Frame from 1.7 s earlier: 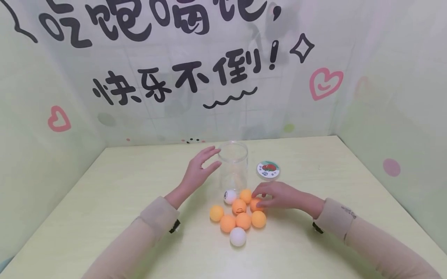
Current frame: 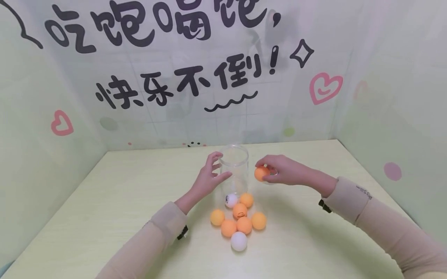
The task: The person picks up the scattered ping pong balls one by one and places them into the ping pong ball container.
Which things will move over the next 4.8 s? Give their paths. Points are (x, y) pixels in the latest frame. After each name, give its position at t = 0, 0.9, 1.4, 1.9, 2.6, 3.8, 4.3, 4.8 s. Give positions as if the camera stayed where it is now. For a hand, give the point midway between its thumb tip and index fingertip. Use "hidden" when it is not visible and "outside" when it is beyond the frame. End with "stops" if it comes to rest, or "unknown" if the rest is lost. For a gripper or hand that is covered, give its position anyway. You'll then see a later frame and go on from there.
orange ping pong ball: (261, 174) (247, 148) (240, 150) (233, 154) (229, 179) stops
right hand: (253, 173) (239, 149) (231, 152) (225, 155) (223, 156) (248, 212) (250, 222) (252, 216)

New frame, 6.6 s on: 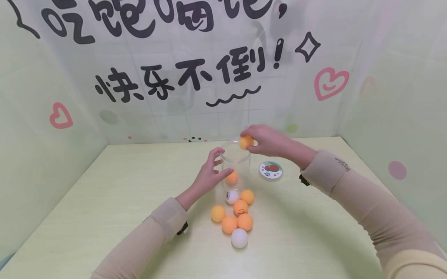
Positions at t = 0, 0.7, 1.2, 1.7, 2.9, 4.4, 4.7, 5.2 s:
yellow-orange ping pong ball: (247, 143) (242, 179) stops
yellow-orange ping pong ball: (247, 197) (247, 197) (247, 197) (247, 197) (249, 198) (256, 186) (258, 181) (260, 173)
right hand: (238, 143) (233, 151) (241, 153) (244, 177) (241, 200) (248, 187) (249, 183) (251, 175)

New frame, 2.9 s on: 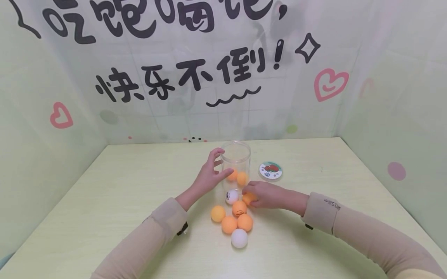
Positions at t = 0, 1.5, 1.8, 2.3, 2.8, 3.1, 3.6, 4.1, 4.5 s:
yellow-orange ping pong ball: (249, 198) (256, 185) (258, 181) (260, 173) (259, 163) (257, 156) (250, 150) (240, 146) (232, 181)
right hand: (241, 200) (248, 187) (249, 183) (251, 175) (250, 166) (248, 159) (242, 153) (232, 148) (230, 151)

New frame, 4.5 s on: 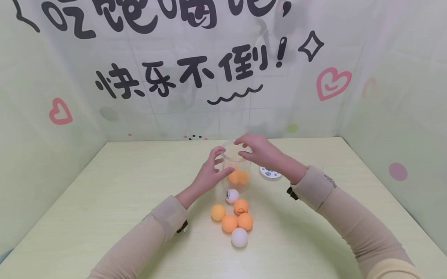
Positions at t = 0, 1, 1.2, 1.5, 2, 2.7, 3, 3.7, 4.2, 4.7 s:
orange ping pong ball: (245, 222) (245, 222) (245, 222) (246, 222) (252, 224) (258, 211) (257, 198) (257, 181) (258, 169) (259, 157)
right hand: (231, 150) (235, 197) (238, 208) (240, 220) (245, 226) (252, 214) (249, 201) (249, 183) (249, 172) (250, 160)

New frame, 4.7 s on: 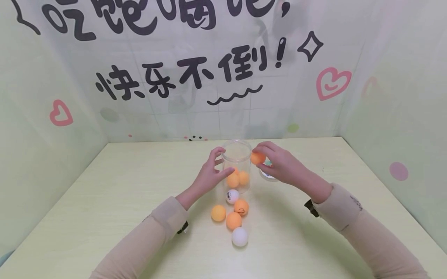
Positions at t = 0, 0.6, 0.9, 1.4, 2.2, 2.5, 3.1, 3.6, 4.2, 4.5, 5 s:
orange ping pong ball: (258, 157) (250, 147) (246, 145) (240, 145) (242, 172) stops
orange ping pong ball with black logo: (241, 208) (241, 208) (241, 208) (241, 208) (241, 208) (241, 208) (241, 208) (241, 207) (246, 208) (247, 206) (251, 199)
right hand: (250, 160) (241, 150) (237, 148) (232, 147) (230, 147) (233, 150) (233, 202) (234, 210) (236, 210) (238, 208) (242, 202)

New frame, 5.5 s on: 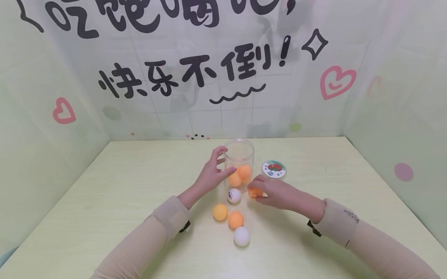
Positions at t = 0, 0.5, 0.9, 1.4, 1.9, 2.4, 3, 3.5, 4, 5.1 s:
orange ping pong ball with black logo: (256, 191) (259, 180) (260, 172) (259, 167) (259, 163) (260, 159) (259, 152) (257, 147) (253, 143) (243, 140)
right hand: (247, 195) (250, 184) (250, 176) (251, 170) (250, 167) (251, 163) (251, 155) (249, 150) (244, 146) (235, 143)

